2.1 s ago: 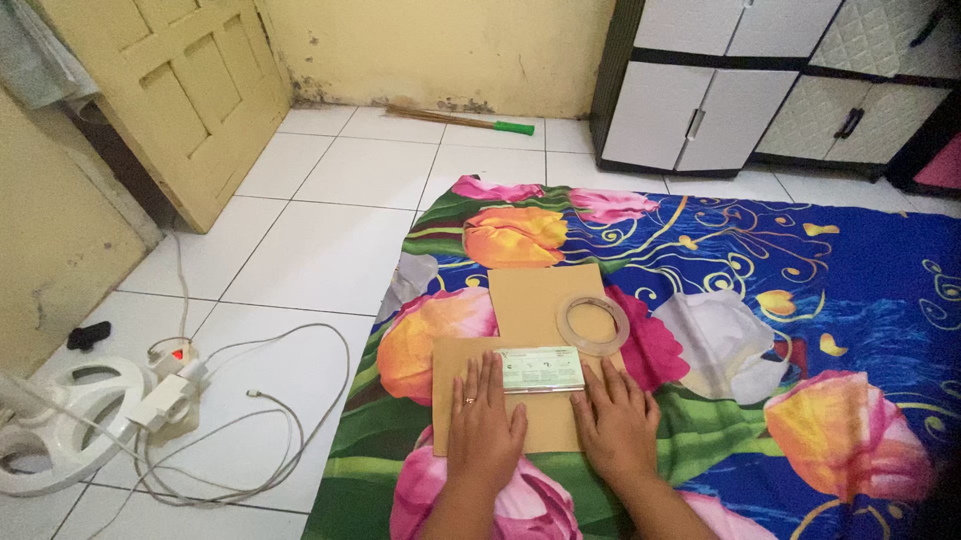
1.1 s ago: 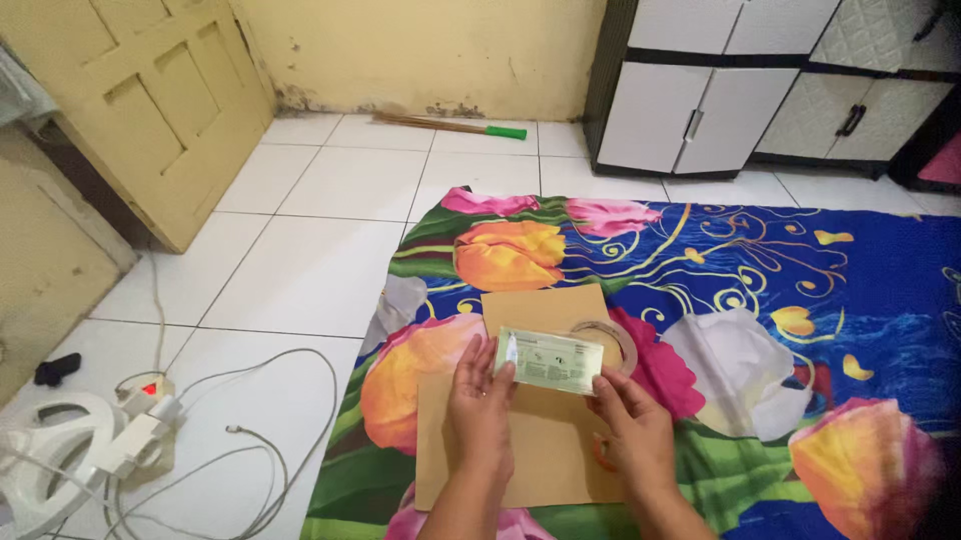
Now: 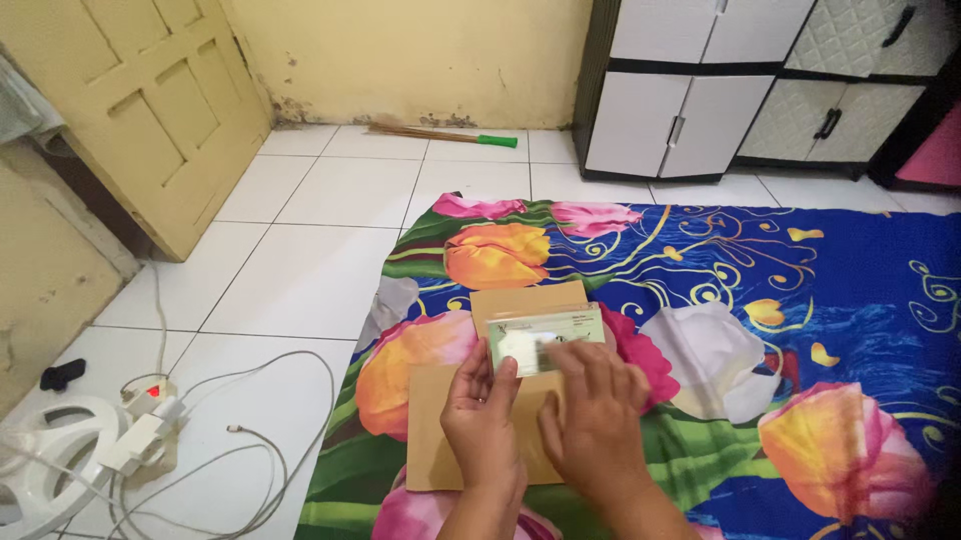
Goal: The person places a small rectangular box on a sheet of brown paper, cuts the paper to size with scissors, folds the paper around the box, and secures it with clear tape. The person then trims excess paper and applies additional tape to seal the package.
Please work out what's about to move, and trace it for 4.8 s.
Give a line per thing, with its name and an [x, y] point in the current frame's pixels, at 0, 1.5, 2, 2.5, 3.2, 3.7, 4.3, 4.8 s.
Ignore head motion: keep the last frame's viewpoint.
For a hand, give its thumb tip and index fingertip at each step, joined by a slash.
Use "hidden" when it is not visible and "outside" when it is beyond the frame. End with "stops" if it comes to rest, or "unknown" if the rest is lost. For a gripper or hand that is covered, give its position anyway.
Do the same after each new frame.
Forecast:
small pale green box: [545, 339] [498, 376] [480, 329] [522, 307] [502, 320] [501, 315] [502, 308] [488, 376]
roll of clear tape: hidden [583, 361] [611, 293] [625, 300] [545, 379] stops
orange-handled scissors: [582, 434] [582, 434] [582, 434] [582, 434] [610, 432] [606, 338] [641, 308] [588, 359]
left hand: [509, 365]/[488, 340] [459, 402]/[449, 382] [438, 364]/[424, 339] [477, 338]/[462, 312] [462, 351]/[447, 326] [459, 349]/[446, 325] [464, 345]/[448, 324] [454, 403]/[443, 389]
right hand: [547, 399]/[555, 346] [577, 397]/[579, 376] [607, 351]/[604, 325] [624, 362]/[617, 334] [611, 468]/[614, 398] [636, 353]/[634, 349] [634, 346]/[642, 348] [587, 390]/[596, 364]

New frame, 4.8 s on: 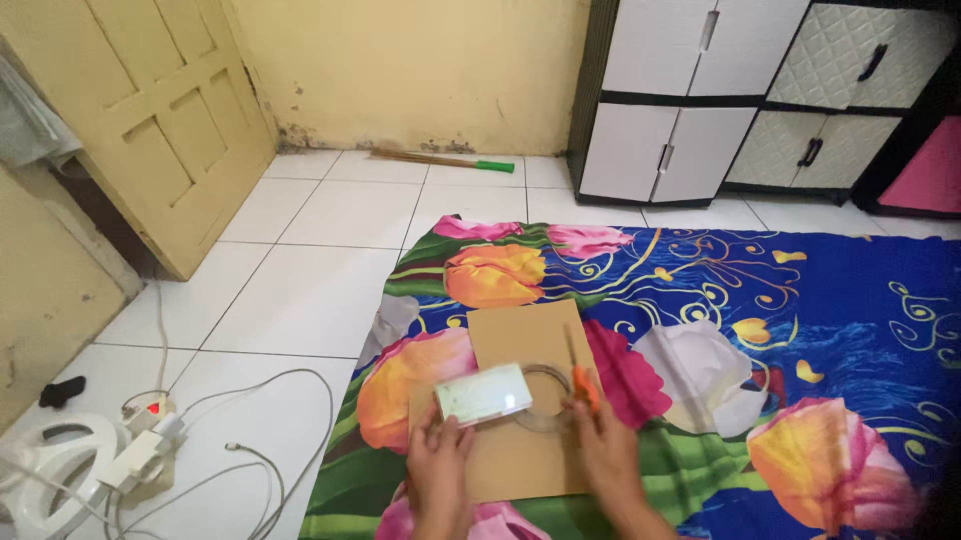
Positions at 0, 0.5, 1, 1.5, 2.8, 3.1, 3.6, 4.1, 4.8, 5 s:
small pale green box: [483, 395] [484, 408] [502, 418] [502, 420] [509, 393] [509, 395] [532, 396] [537, 390] [510, 429] [515, 432]
sheet of brown paper: [518, 432] [518, 432] [518, 432] [518, 432] [518, 432] [502, 425] [482, 417] [455, 401] [439, 429] [436, 426]
roll of clear tape: [544, 397] [556, 397] [606, 415] [664, 417] [674, 417] stops
orange-handled scissors: [580, 378] [551, 389] [607, 389] [668, 399] [596, 393] [631, 439] stops
left hand: [450, 420]/[439, 407] [446, 430]/[437, 415] [467, 433]/[443, 405] [506, 458]/[484, 404] [509, 467]/[483, 413] [534, 508]/[534, 477] [451, 493]/[459, 478] [416, 442]/[377, 408] [365, 447]/[337, 402] [478, 480]/[478, 452]
right hand: [579, 408]/[587, 382] [575, 426]/[574, 383] [619, 418]/[628, 382] [664, 425]/[686, 398] [584, 425]/[595, 416] [538, 427]/[550, 368] [543, 432]/[561, 372] [544, 429]/[569, 381] [540, 466]/[536, 410] [549, 458]/[530, 426]

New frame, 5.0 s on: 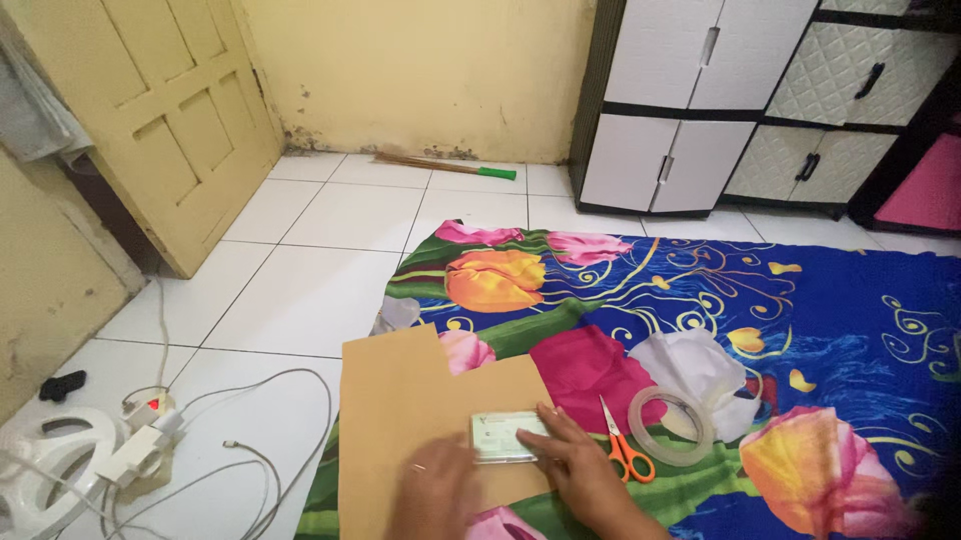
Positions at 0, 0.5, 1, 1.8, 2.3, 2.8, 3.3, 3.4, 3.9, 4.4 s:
small pale green box: [508, 436] [507, 430] [507, 431] [508, 432] [509, 433] [510, 428] [507, 425] [508, 426] [507, 429] [526, 428]
orange-handled scissors: [619, 441] [619, 441] [619, 441] [619, 441] [619, 441] [607, 436] [617, 462] [620, 458] [591, 460] [585, 454]
left hand: [470, 483]/[471, 456] [507, 502]/[499, 452] [509, 504]/[501, 452] [507, 504]/[501, 453] [506, 505]/[502, 452] [512, 501]/[501, 443] [518, 492]/[500, 437] [509, 474]/[498, 443] [502, 462]/[479, 417] [533, 457]/[504, 439]
right hand: [541, 462]/[523, 430] [540, 454]/[533, 431] [547, 455]/[543, 436] [546, 455]/[544, 435] [547, 455]/[542, 437] [599, 452]/[617, 435] [621, 484]/[629, 454] [614, 467]/[619, 457] [571, 471]/[586, 462] [561, 468]/[575, 448]

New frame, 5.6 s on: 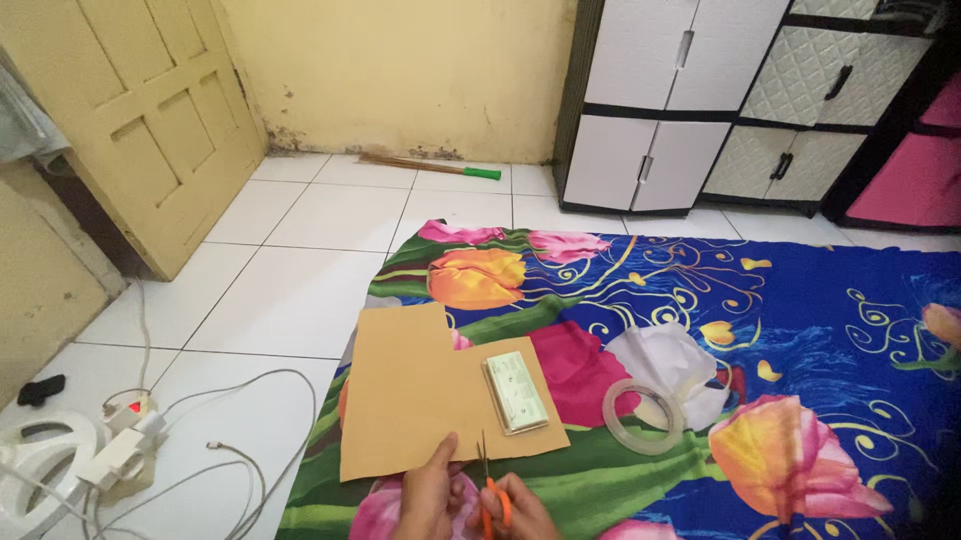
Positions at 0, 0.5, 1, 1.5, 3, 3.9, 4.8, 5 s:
sheet of brown paper: [443, 393] [453, 388] [465, 376] [474, 372] [474, 375] stops
orange-handled scissors: [490, 484] [493, 491] [497, 476] [494, 463] [495, 465] [492, 461] [492, 448] [491, 444]
left hand: [452, 436]/[456, 446] [469, 432]/[467, 437] [475, 414]/[480, 432] [478, 423]/[481, 437] [480, 425]/[485, 441] [478, 423]/[482, 438] [480, 426]/[483, 440] [479, 428]/[481, 448]
right hand: [488, 490]/[490, 497] [492, 495]/[494, 509] [492, 486]/[496, 495] [487, 470]/[492, 480] [485, 469]/[488, 482] [481, 472]/[482, 478] [488, 455]/[487, 466] [486, 450]/[488, 468]

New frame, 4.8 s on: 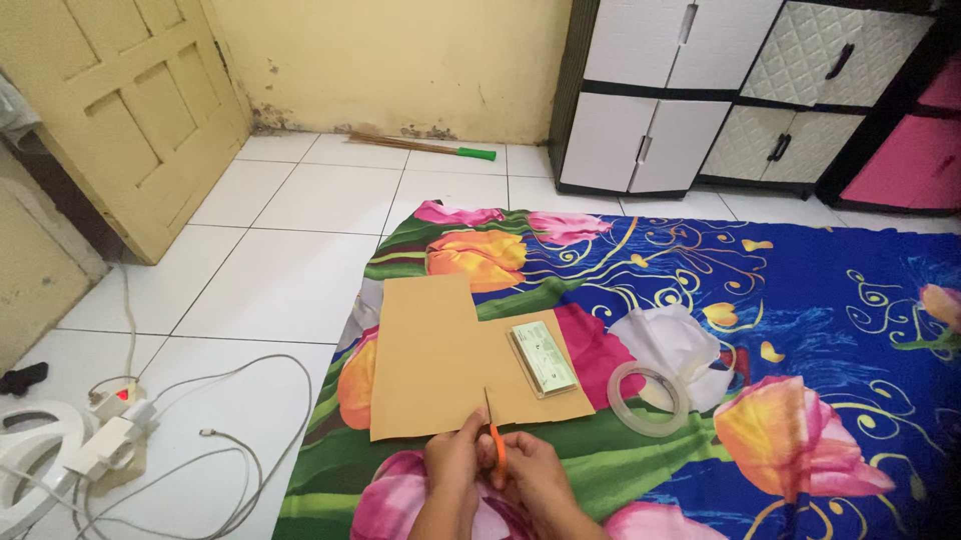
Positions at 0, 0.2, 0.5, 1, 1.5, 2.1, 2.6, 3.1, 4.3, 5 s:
small pale green box: [542, 357] [542, 357] [542, 357] [542, 357] [542, 357] [530, 374] [514, 389] [522, 413] [518, 381] [515, 369]
sheet of brown paper: [468, 360] [468, 361] [467, 356] [469, 361] [462, 367] [449, 369] [450, 355] [494, 343] [577, 334] [584, 355]
orange-handled scissors: [494, 432] [493, 429] [491, 425] [496, 420] [508, 450] [581, 403] [531, 437] [606, 407] [643, 398] [613, 408]
left hand: [480, 410]/[483, 424] [479, 413]/[482, 433] [477, 409]/[481, 425] [481, 410]/[488, 426] [467, 414]/[471, 408] [512, 436]/[484, 435] [499, 421]/[483, 397] [495, 427]/[488, 405] [492, 334]/[468, 295] [521, 336]/[499, 311]
right hand: [490, 440]/[488, 450] [488, 434]/[489, 452] [484, 435]/[488, 443] [489, 427]/[489, 436] [512, 443]/[503, 475] [571, 415]/[581, 414] [510, 455]/[523, 448] [578, 411]/[597, 409] [599, 393]/[622, 395] [564, 403]/[585, 404]

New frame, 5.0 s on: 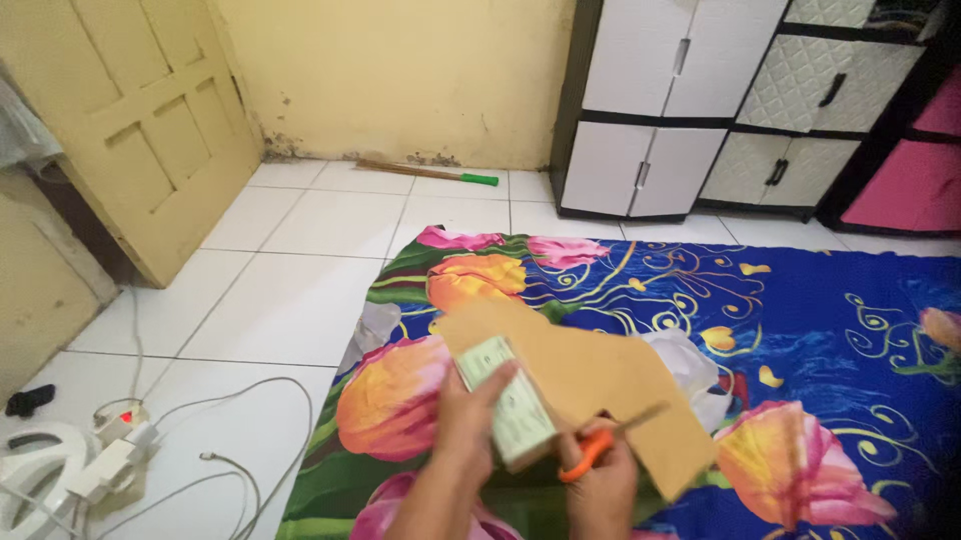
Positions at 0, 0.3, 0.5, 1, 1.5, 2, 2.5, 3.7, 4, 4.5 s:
small pale green box: [505, 397] [469, 353] [459, 344] [449, 385] [432, 382] [436, 390] hidden [435, 440] stops
sheet of brown paper: [578, 382] [530, 344] [522, 338] [527, 369] [549, 384] [576, 392] [624, 400] [563, 281] [590, 285] [621, 297]
orange-handled scissors: [608, 436] [568, 457] [512, 480] [627, 440] [693, 395] [719, 396] [751, 386] [580, 441] [588, 430] [601, 425]
left hand: [514, 364]/[494, 339] [488, 326]/[464, 299] [487, 326]/[460, 276] [470, 361]/[469, 312] [450, 359]/[433, 330] [452, 368]/[442, 346] [470, 402]/[446, 406] [525, 315]/[517, 288] [539, 323]/[530, 297] [549, 330]/[538, 302]
right hand: [560, 431]/[581, 432] [536, 451]/[534, 453] [533, 467]/[496, 501] [603, 421]/[591, 426] [658, 413]/[665, 401] [678, 411]/[674, 382] [703, 395]/[703, 369] [574, 503]/[556, 456] [567, 489]/[558, 440] [578, 483]/[571, 433]

